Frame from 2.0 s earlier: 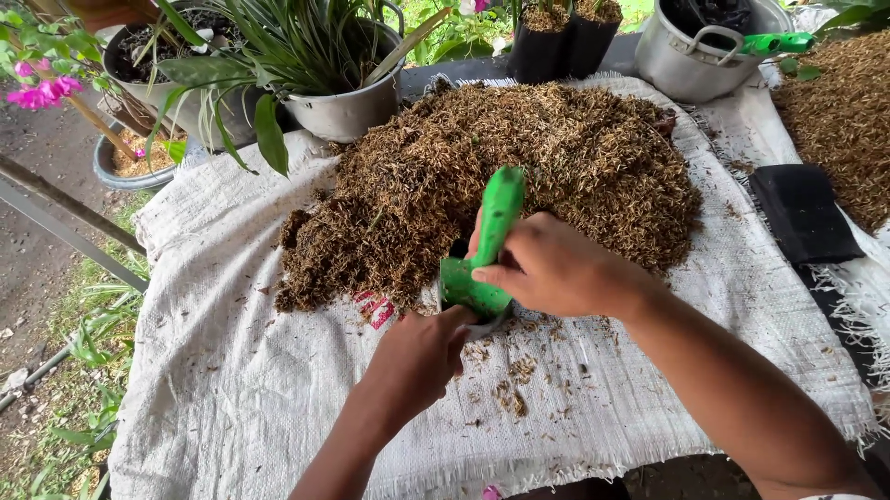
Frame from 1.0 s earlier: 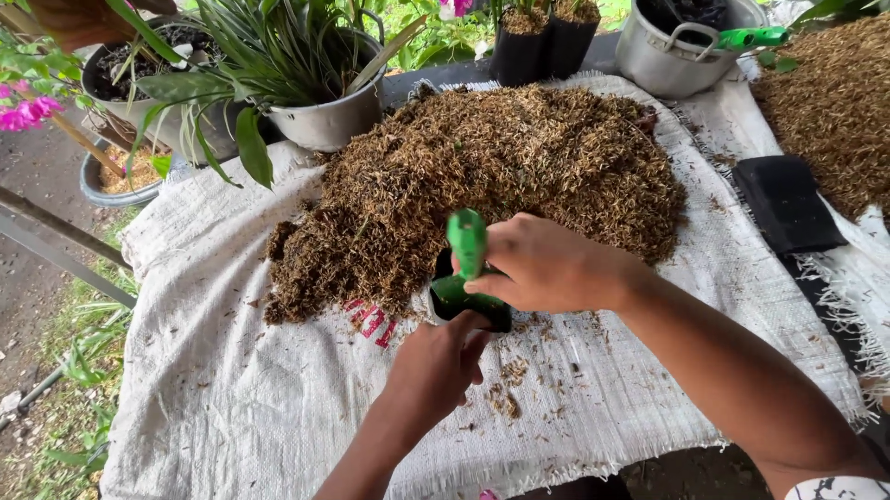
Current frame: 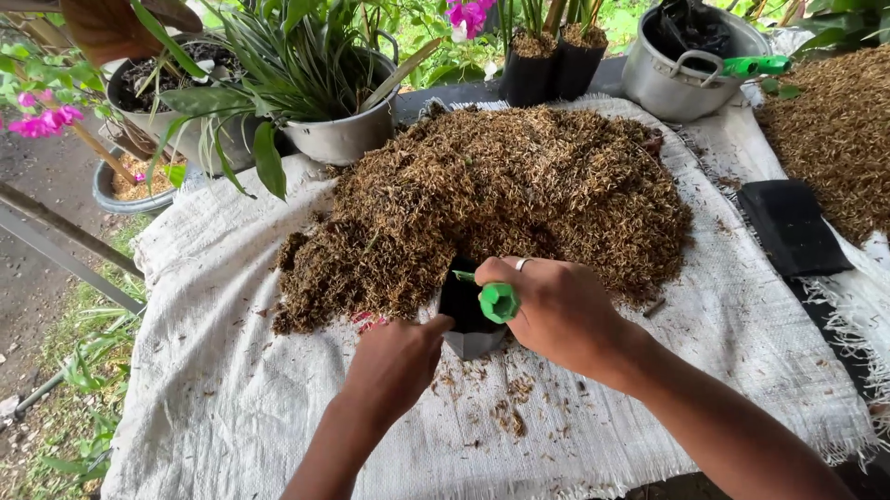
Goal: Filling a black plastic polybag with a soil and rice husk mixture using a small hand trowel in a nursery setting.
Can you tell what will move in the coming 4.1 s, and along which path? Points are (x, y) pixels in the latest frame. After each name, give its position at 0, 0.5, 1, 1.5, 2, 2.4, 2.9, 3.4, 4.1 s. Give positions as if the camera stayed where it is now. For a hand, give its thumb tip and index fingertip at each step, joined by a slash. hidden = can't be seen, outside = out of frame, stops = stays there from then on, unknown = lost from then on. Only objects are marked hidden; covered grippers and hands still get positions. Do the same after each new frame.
green plastic hand trowel: (494, 296) (517, 313) (509, 306) (519, 308) (521, 292) (532, 279) (522, 279) (477, 244) (473, 268)
left hand: (436, 329)/(448, 326) (403, 328)/(423, 322) (434, 294)/(429, 246) (448, 277)/(459, 249) (443, 267)/(450, 249) (436, 264)/(438, 257) (455, 281)/(449, 251) (444, 306)/(430, 238) (435, 303)/(429, 239)
right hand: (502, 295)/(490, 284) (510, 310)/(491, 299) (481, 310)/(482, 299) (497, 302)/(494, 293) (510, 293)/(507, 290) (519, 284)/(520, 281) (506, 281)/(510, 278) (470, 275)/(477, 271) (469, 292)/(465, 281)

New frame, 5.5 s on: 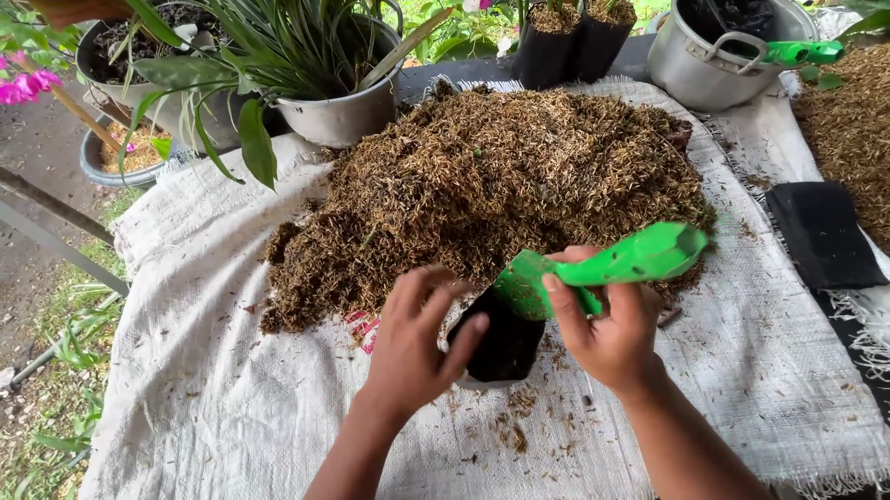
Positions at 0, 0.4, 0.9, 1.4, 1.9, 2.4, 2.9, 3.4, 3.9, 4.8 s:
green plastic hand trowel: (581, 274) (558, 301) (551, 290) (526, 294) (520, 296) (512, 300) (536, 307) (606, 307) (485, 368) (675, 271)
open black plastic polybag: (498, 342) (477, 317) (470, 321) (463, 314) (462, 318) (456, 319) (457, 319) (466, 314) (460, 290) (466, 298)
left hand: (482, 319)/(474, 289) (439, 285)/(444, 262) (447, 303)/(454, 298) (425, 286)/(437, 264) (415, 290)/(445, 282) (391, 296)/(415, 266) (400, 294)/(422, 255) (457, 272)/(483, 242) (458, 249)/(470, 243) (418, 288)/(421, 262)
right hand: (551, 283)/(568, 258) (518, 300)/(535, 276) (522, 296)/(536, 269) (485, 291)/(494, 278) (496, 295)/(490, 288) (486, 303)/(492, 291) (500, 302)/(513, 298) (567, 298)/(589, 293) (480, 335)/(464, 338) (667, 273)/(667, 262)

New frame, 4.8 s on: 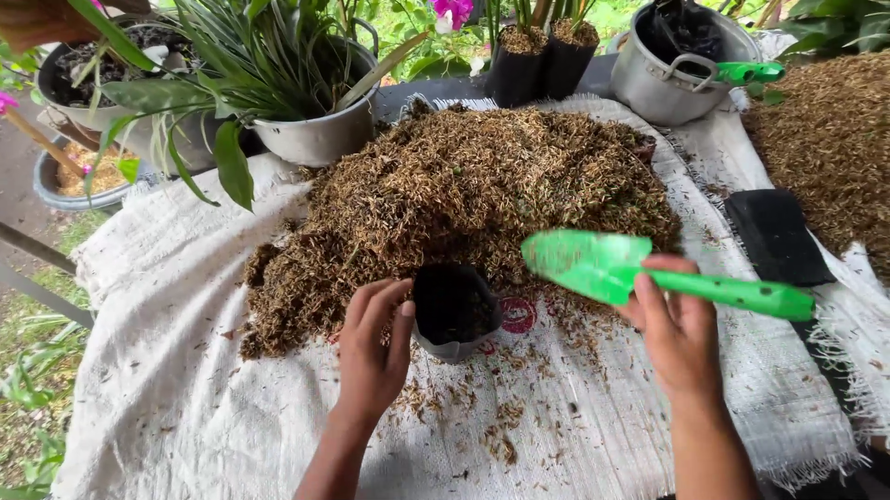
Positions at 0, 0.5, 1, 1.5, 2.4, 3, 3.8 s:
green plastic hand trowel: (649, 279) (599, 307) (609, 278) (552, 283) (484, 281) (492, 258) (495, 269)
open black plastic polybag: (453, 311) (453, 311) (453, 311) (445, 323) (448, 327) (456, 330) (458, 319)
left hand: (408, 307)/(409, 281) (398, 324)/(401, 303) (383, 346)/(419, 303) (404, 335)/(406, 304) (416, 320)/(412, 278) (435, 284)/(427, 280) (447, 372)/(423, 357)
right hand: (642, 282)/(641, 271) (589, 306)/(586, 305) (612, 278)/(608, 276) (539, 298)/(543, 283) (473, 289)/(471, 277) (486, 272)/(479, 259) (475, 280)/(478, 266)

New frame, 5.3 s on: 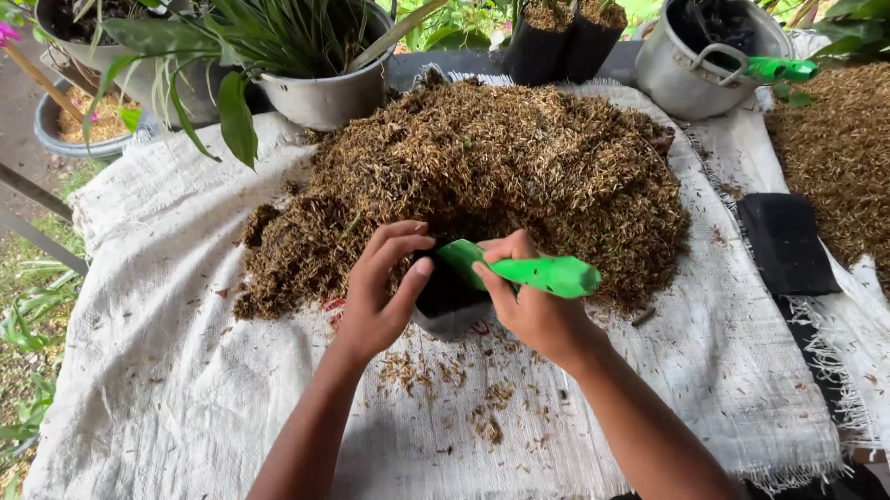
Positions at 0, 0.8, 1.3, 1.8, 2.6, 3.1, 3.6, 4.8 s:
green plastic hand trowel: (506, 269) (554, 244) (503, 247) (497, 271) (510, 262) (516, 260) (493, 270) (513, 285)
left hand: (427, 260)/(436, 242) (477, 340)/(438, 320) (484, 334)/(470, 324) (442, 333)/(420, 312) (424, 313)/(426, 315) (454, 318)/(423, 314) (411, 296)/(424, 268) (392, 286)/(416, 242)
right hand: (477, 264)/(488, 263) (523, 243)/(540, 219) (486, 249)/(489, 239) (475, 272)/(481, 270) (489, 265)/(496, 257) (497, 265)/(501, 253) (476, 279)/(478, 269) (480, 277)/(495, 273)

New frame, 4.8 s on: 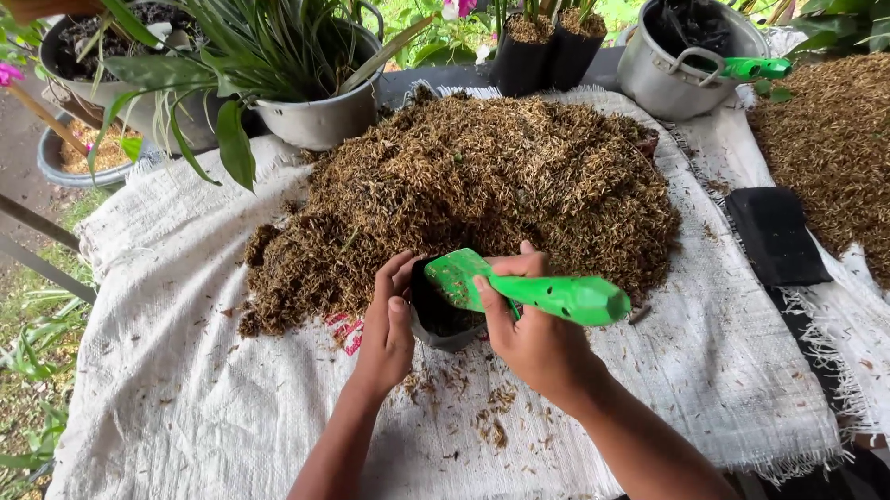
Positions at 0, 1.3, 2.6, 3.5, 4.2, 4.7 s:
green plastic hand trowel: (506, 287) (501, 300) (533, 287) (446, 254) (575, 277) (493, 290)
open black plastic polybag: (446, 308) (451, 309) (462, 336) (420, 313) (454, 315) (447, 307)
left hand: (392, 295)/(413, 252) (420, 300)/(403, 245) (451, 298)/(438, 273) (389, 294)/(415, 257) (438, 284)/(452, 233) (432, 256)/(458, 224)
right hand: (475, 281)/(489, 278) (470, 302)/(485, 296) (510, 291)/(522, 279) (431, 285)/(432, 272) (546, 274)/(564, 269) (486, 293)/(484, 286)

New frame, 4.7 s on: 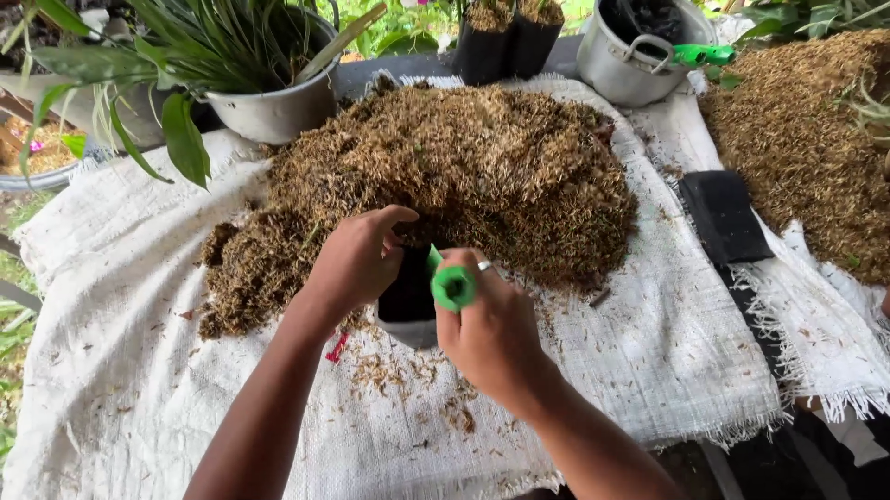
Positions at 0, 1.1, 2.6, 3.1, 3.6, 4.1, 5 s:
green plastic hand trowel: (448, 281) (512, 262) (448, 243) (427, 254) (413, 265) (408, 271) (446, 259)
left hand: (393, 250)/(417, 217) (361, 267)/(367, 250) (407, 331)/(404, 325) (406, 341)/(402, 338) (406, 342)/(397, 336) (419, 352)/(406, 341) (385, 292)/(366, 244)
right hand: (442, 283)/(439, 277) (497, 256)/(501, 252) (436, 252)/(440, 233) (425, 269)/(420, 252) (409, 274)/(401, 262) (399, 279)/(393, 270) (428, 268)/(437, 252)

